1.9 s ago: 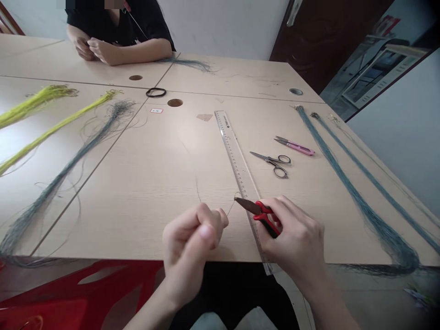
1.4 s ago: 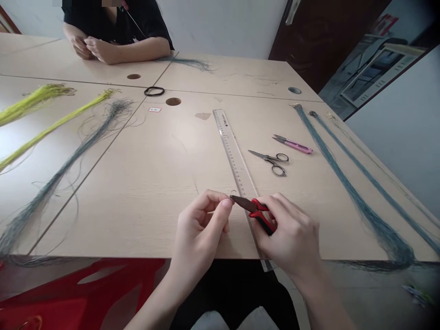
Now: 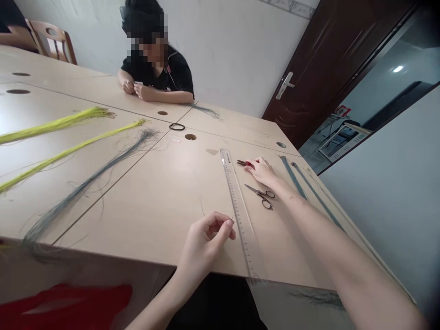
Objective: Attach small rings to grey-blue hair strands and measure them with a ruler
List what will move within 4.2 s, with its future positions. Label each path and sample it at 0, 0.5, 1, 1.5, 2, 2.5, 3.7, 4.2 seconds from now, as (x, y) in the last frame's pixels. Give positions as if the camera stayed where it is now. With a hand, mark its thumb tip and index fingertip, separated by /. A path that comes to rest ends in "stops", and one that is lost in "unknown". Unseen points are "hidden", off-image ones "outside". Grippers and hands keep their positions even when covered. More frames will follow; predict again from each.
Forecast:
thin grey-blue strand with metal ring: (232, 222) (236, 226) (241, 229) (244, 233) (243, 232) (243, 233) (243, 241) (235, 227)
left hand: (232, 221)/(234, 235) (233, 224)/(236, 234) (238, 230)/(240, 238) (241, 239)/(244, 246) (240, 234)/(242, 243) (241, 238)/(243, 249) (243, 240)/(238, 255) (233, 226)/(231, 239)
right hand: (246, 166)/(248, 162) (242, 230)/(241, 231) (244, 232)/(242, 233) (246, 236)/(247, 238) (248, 236)/(247, 236) (246, 238)/(245, 239) (249, 244)/(253, 248) (253, 262)/(244, 258)

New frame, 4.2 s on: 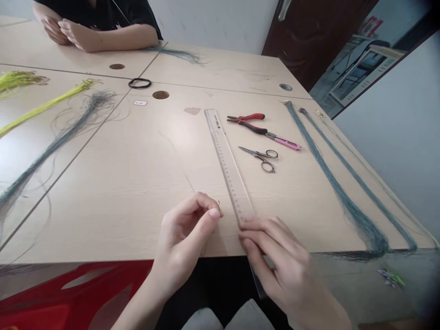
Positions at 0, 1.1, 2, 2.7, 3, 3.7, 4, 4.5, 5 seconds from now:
clear plastic ruler: (231, 179) (369, 217) (329, 204) (316, 201) (316, 203) (318, 200) (319, 199) (283, 138) (305, 161)
thin grey-blue strand with metal ring: (219, 208) (222, 209) (231, 215) (230, 215) (229, 216) (229, 218) (229, 218) (227, 224) (232, 213)
left hand: (215, 208)/(215, 225) (219, 208)/(219, 225) (231, 216)/(233, 231) (230, 221)/(237, 235) (230, 222)/(237, 233) (230, 223)/(234, 236) (230, 225)/(235, 239) (227, 223)/(219, 241) (231, 213)/(233, 226)
right hand: (249, 242)/(237, 241) (277, 233)/(286, 245) (266, 212)/(277, 207) (261, 208)/(271, 202) (262, 212)/(272, 205) (259, 210)/(270, 206) (260, 209)/(269, 204) (236, 216)/(222, 215) (238, 211)/(236, 218)

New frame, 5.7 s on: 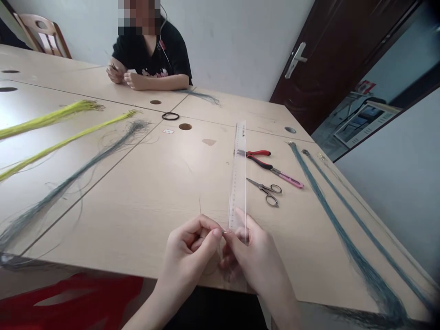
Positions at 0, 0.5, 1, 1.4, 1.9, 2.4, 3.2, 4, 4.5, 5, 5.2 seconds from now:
clear plastic ruler: (239, 188) (233, 199) (235, 201) (232, 168) (232, 163) (236, 170) stops
thin grey-blue strand with metal ring: (223, 231) (222, 233) (224, 234) (224, 233) (227, 234) (243, 250) (247, 257) (248, 262) stops
left hand: (220, 225)/(219, 245) (219, 227)/(217, 245) (218, 229)/(217, 243) (219, 228)/(218, 240) (222, 229)/(221, 242) (232, 250)/(238, 258) (237, 259)/(243, 264) (239, 262)/(245, 267) (241, 268)/(246, 270) (239, 265)/(245, 268) (239, 265)/(245, 268)
right hand: (222, 226)/(227, 233) (236, 229)/(244, 222) (250, 296)/(253, 266) (237, 247)/(248, 207) (223, 248)/(235, 216) (262, 243)/(260, 269) (252, 254)/(257, 266) (251, 260)/(253, 269) (252, 264)/(254, 270) stops

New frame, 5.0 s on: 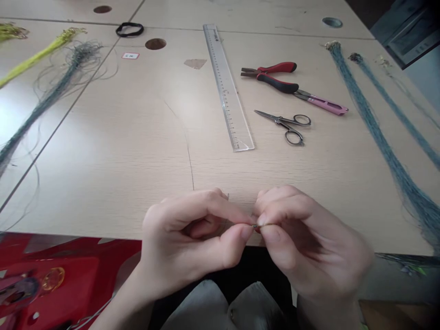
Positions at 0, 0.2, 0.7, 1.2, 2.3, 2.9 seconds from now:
left hand: (241, 226)/(251, 233) (241, 226)/(250, 232) (244, 226)/(251, 230) (242, 225)/(247, 232) (239, 220)/(241, 230) (239, 221)/(243, 230)

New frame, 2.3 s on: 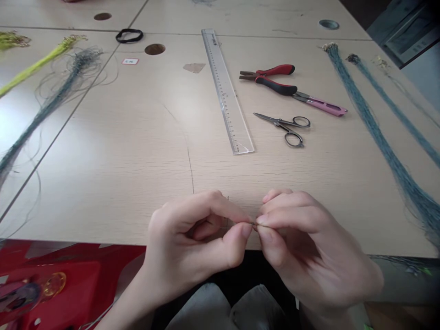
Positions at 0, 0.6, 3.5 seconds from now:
left hand: (241, 225)/(243, 235) (240, 225)/(244, 235) (320, 300)/(309, 295)
right hand: (258, 225)/(262, 239) (258, 225)/(262, 235) (388, 160)/(391, 157)

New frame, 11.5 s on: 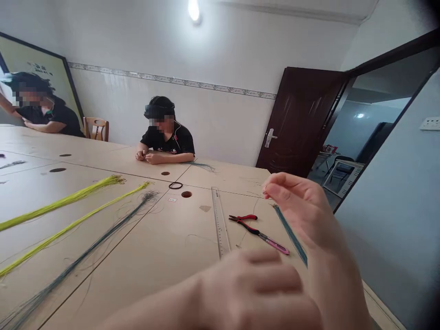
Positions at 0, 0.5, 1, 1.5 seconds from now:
thin grey-blue strand with metal ring: (264, 190) (257, 206) (253, 205) (250, 204)
right hand: (266, 182)/(264, 189) (258, 197)/(259, 209) (257, 201)/(248, 207) (251, 197)/(256, 215)

